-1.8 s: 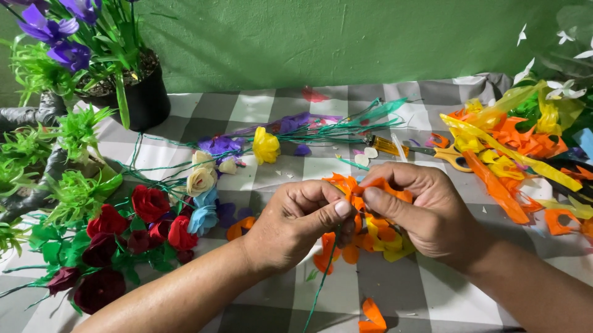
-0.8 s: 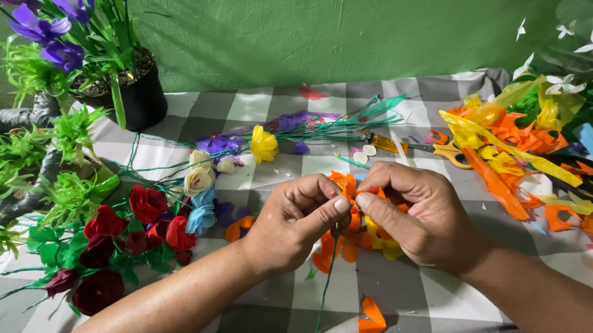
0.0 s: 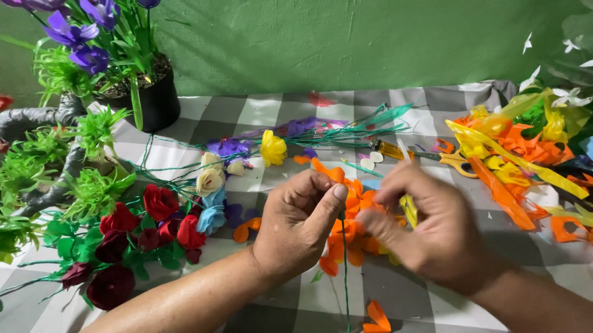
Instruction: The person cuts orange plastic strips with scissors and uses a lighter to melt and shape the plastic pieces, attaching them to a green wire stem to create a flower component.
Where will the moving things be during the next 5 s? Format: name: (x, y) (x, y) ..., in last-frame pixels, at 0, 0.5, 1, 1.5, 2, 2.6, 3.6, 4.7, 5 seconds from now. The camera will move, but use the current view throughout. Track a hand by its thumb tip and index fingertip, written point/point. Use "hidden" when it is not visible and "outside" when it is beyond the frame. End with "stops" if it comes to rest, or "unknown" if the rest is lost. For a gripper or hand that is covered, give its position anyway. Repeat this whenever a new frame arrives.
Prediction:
green wire stem with orange plastic petals: (342, 211) (366, 184) (355, 187) (355, 188) (353, 188) (357, 183) (356, 185) (358, 195) (357, 197)
left hand: (342, 190)/(338, 206) (322, 181)/(296, 186) (340, 186)/(339, 186) (346, 195)/(349, 184) (346, 198)/(350, 185) (348, 196)/(344, 190) (340, 189)/(341, 185) (347, 200)/(345, 194) (349, 205)/(346, 202)
right hand: (363, 216)/(378, 210) (361, 211)/(371, 221) (359, 221)/(370, 230) (374, 201)/(375, 213) (372, 203)/(383, 224) (379, 194)/(383, 209) (381, 193)/(385, 218) (371, 212)/(381, 219) (372, 209)/(378, 227)

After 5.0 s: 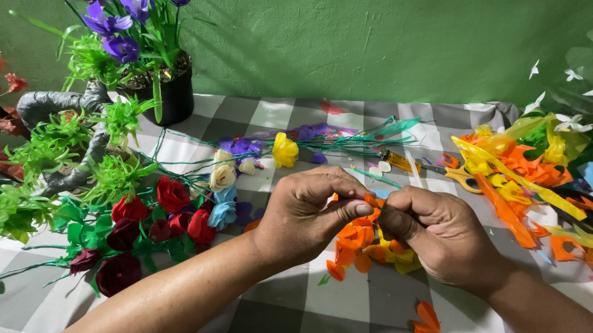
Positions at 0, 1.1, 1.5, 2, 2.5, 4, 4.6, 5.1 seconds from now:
left hand: (370, 209)/(366, 206) (362, 195)/(342, 185) (361, 196)/(342, 187) (358, 201)/(342, 185) (363, 206)/(342, 191) (363, 219)/(369, 199) (366, 212)/(366, 202) (367, 218)/(364, 204)
right hand: (386, 216)/(390, 234) (392, 208)/(396, 235) (393, 216)/(393, 234) (394, 210)/(397, 242) (387, 216)/(391, 234) (392, 211)/(386, 242) (377, 224)/(389, 233) (380, 220)/(396, 251)

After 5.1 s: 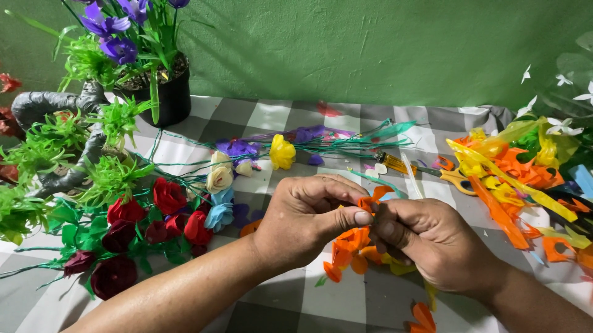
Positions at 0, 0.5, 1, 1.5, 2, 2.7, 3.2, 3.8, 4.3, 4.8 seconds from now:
green wire stem with orange plastic petals: (372, 205) (371, 204) (367, 203) (362, 202) (370, 202) (378, 216) (378, 210) (379, 213) (375, 209) (361, 202)
left hand: (365, 219)/(362, 205) (365, 215)/(362, 205) (365, 218)/(365, 210) (364, 220)/(362, 210) (358, 204)/(357, 192) (373, 219)/(371, 212) (378, 224)/(365, 201) (381, 221)/(341, 204) (379, 219)/(340, 202) (371, 212)/(339, 195)
right hand: (378, 221)/(393, 252) (377, 222)/(389, 231) (376, 226)/(391, 249) (376, 225)/(383, 235) (383, 215)/(384, 227) (383, 214)/(382, 214) (390, 204)/(384, 215) (390, 204)/(385, 216) (379, 208)/(377, 219) (372, 223)/(370, 206)

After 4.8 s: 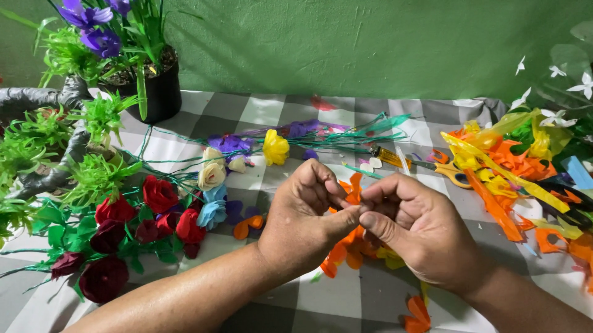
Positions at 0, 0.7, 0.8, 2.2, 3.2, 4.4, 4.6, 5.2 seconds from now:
green wire stem with orange plastic petals: (355, 199) (359, 202) (359, 204) (368, 213) (379, 212) (365, 207) (359, 201) (368, 202)
left hand: (364, 209)/(332, 193) (363, 217)/(363, 204) (365, 219)/(365, 207) (371, 221)/(370, 214) (368, 226)/(375, 210) (362, 211)/(355, 220) (357, 203)/(349, 212) (368, 214)/(363, 209)
right hand: (366, 221)/(363, 203) (367, 218)/(366, 211) (364, 219)/(367, 217) (375, 216)/(377, 236) (384, 220)/(375, 237) (377, 211)/(373, 212) (370, 219)/(367, 210) (370, 214)/(378, 227)

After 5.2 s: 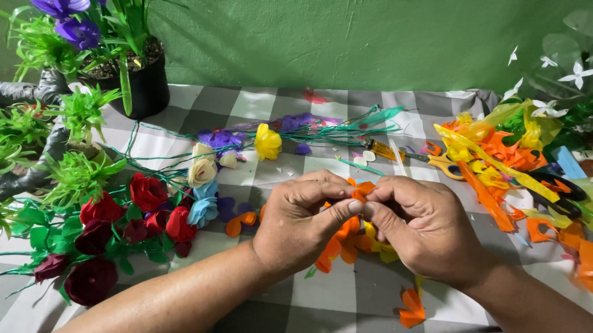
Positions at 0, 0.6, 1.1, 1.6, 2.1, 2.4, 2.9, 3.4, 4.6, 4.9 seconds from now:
green wire stem with orange plastic petals: (360, 195) (360, 199) (359, 202) (367, 221) (362, 217) (360, 213) (360, 215) (366, 221) (362, 219) (362, 219)
translucent white glue stick: (397, 158) (397, 158) (397, 158) (397, 158) (425, 166) (391, 172) (392, 181) (398, 173) (393, 175) (391, 174)
amber lighter: (384, 150) (384, 150) (384, 150) (384, 150) (384, 150) (384, 150) (384, 150) (398, 145) (411, 143) (418, 143)
left hand: (361, 206)/(356, 202) (361, 208)/(354, 209) (363, 210)/(359, 217) (350, 212)/(346, 212) (351, 212)/(346, 211) (356, 212)/(353, 215) (353, 215)/(347, 216) (359, 219)/(351, 224) (353, 215)/(348, 217) (354, 216)/(348, 218)
right hand: (363, 207)/(371, 219) (375, 209)/(364, 199) (366, 196)/(365, 209) (443, 159)/(452, 169) (406, 169)/(415, 177) (363, 195)/(367, 206) (403, 149)/(401, 145) (401, 153)/(400, 147) (405, 149)/(394, 155) (401, 154)/(398, 142)

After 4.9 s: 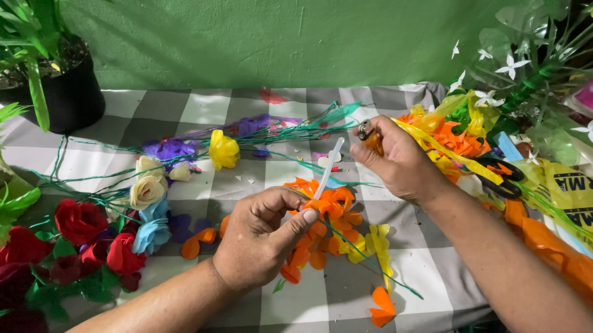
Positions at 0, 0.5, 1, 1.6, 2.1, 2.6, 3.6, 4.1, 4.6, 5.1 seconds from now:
green wire stem with orange plastic petals: (321, 216) (321, 214) (325, 217) (324, 217) (324, 217) (323, 217) (323, 214) (318, 200) stops
translucent white glue stick: (326, 175) (325, 175) (330, 177) (330, 177) (331, 178) (331, 177) (320, 167) (335, 189) (335, 194) (332, 195)
amber lighter: (370, 136) (365, 156) (358, 163) (358, 163) (358, 161) (358, 161) (353, 158) stops
left hand: (313, 214)/(307, 215) (313, 212)/(308, 217) (317, 216)/(311, 221) (316, 216)/(310, 221) (317, 215)/(310, 220) (316, 215)/(310, 222) (317, 213)/(309, 215) (309, 202)/(307, 201) (308, 202)/(310, 201) (310, 206)/(310, 207)
right hand: (355, 148)/(352, 136) (366, 130)/(355, 158) (358, 145)/(351, 169) (358, 145)/(352, 166) (358, 144)/(352, 166) (360, 144)/(349, 158) (335, 177)/(326, 171) (360, 187)/(362, 185) (354, 192)/(361, 199) (349, 190)/(360, 202)

